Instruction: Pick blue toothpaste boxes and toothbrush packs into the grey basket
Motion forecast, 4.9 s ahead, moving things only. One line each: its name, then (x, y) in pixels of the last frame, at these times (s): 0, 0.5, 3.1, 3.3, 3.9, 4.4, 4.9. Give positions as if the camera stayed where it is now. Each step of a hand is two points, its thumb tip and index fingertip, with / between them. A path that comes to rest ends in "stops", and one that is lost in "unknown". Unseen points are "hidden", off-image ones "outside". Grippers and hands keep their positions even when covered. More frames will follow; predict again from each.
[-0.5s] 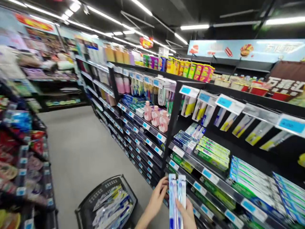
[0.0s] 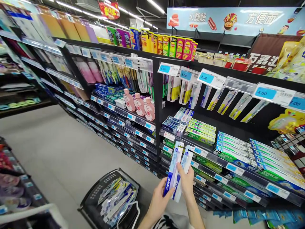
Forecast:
blue and white toothbrush pack: (183, 172) (169, 167) (202, 103) (202, 100) (204, 97) (198, 96) (198, 96)
blue and white toothbrush pack: (173, 170) (156, 165) hidden hidden hidden (159, 166) (169, 154)
left hand: (173, 186)/(173, 178) (157, 181)/(156, 175) unknown
right hand: (178, 163)/(178, 163) (170, 165)/(164, 167) (206, 95)/(206, 94) (208, 93)/(209, 92) (204, 95)/(213, 91) (165, 156)/(170, 137) (170, 150)/(172, 142)

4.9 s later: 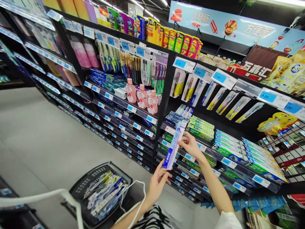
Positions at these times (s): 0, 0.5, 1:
left hand: (167, 172)/(164, 159) (161, 168)/(162, 159) (160, 168)/(164, 180)
right hand: (177, 142)/(178, 135) (171, 146)/(170, 136) (169, 147)/(170, 137)

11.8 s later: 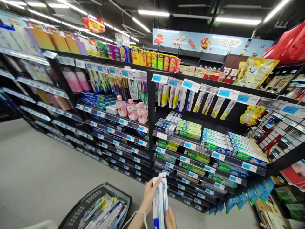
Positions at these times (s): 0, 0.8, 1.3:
blue and white toothbrush pack: (157, 205) (166, 199) (169, 174)
blue and white toothbrush pack: hidden (174, 194) (180, 200)
left hand: (162, 178)/(161, 183) (169, 179)/(167, 176) (171, 159)/(171, 154)

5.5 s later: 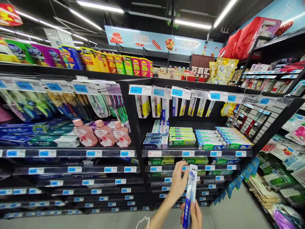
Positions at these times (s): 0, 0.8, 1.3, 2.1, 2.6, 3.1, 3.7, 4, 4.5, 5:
blue and white toothbrush pack: (190, 196) (196, 193) (191, 197) (192, 197) (194, 196) (197, 191) (179, 130) (160, 121) (157, 120) (156, 118)
left hand: (186, 169)/(188, 165) (194, 197)/(196, 184) (191, 196)/(195, 188) (190, 198)/(195, 194) (191, 200)/(195, 194) (187, 188)/(189, 182) (172, 217)/(174, 217) (153, 219)/(157, 213) outside/(140, 227) outside/(137, 227)
right hand: (193, 201)/(186, 203) (196, 200)/(191, 198) (194, 200)/(189, 201) (193, 201)/(189, 201) (195, 202)/(192, 202) (195, 198)/(193, 198) (177, 142)/(177, 139) (161, 129)/(162, 124) (156, 128)/(160, 125) (156, 125)/(160, 123)

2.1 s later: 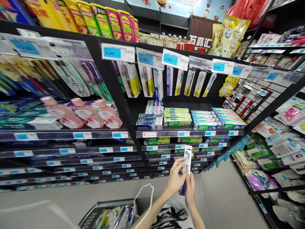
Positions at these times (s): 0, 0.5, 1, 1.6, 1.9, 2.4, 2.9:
blue and white toothbrush pack: (186, 170) (188, 169) (191, 165) (175, 110) (152, 98) (148, 97) (146, 95)
left hand: (185, 171)/(189, 167) (186, 172)/(189, 168) (182, 163)/(184, 159) (168, 186)/(170, 186) (151, 188)/(155, 183) (134, 198)/(140, 194) (130, 198)/(137, 194)
right hand: (187, 173)/(183, 173) (188, 174)/(186, 173) (189, 171)/(187, 171) (172, 122)/(173, 119) (153, 107)/(155, 103) (147, 106)/(152, 103) (147, 103)/(152, 101)

